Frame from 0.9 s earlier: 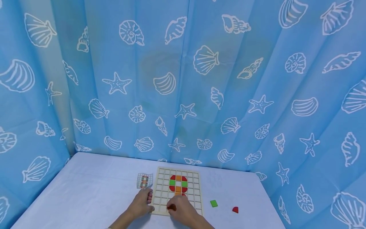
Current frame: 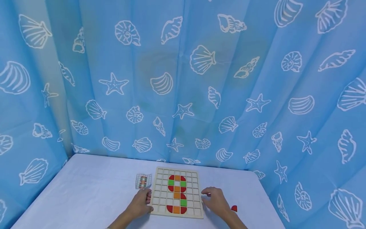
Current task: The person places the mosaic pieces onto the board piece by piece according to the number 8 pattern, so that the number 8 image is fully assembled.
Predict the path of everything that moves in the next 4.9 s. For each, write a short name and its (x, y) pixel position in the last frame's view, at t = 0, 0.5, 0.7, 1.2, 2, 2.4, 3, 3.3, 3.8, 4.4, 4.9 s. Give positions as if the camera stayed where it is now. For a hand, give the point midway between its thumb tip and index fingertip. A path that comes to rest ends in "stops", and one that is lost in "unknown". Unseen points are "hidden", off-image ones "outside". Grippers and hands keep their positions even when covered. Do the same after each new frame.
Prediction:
green square mosaic piece: (212, 203) (212, 204) (212, 203) (201, 198) (170, 200) stops
right hand: (202, 193) (214, 200) (211, 199) (199, 195) (170, 197) (169, 197) (170, 198) (171, 197) (209, 193) (233, 206) (229, 204)

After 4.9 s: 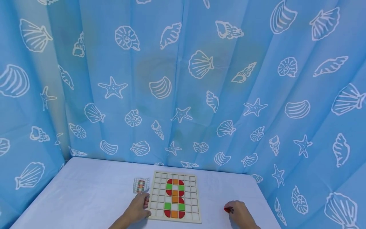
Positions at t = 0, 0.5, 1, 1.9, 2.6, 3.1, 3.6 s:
red quarter-circle mosaic piece: (228, 209) (225, 209) (224, 207) (216, 203) (171, 200) (169, 198) (169, 197)
right hand: (227, 208) (224, 206) (222, 205) (214, 201) (172, 197) (169, 195) (168, 196)

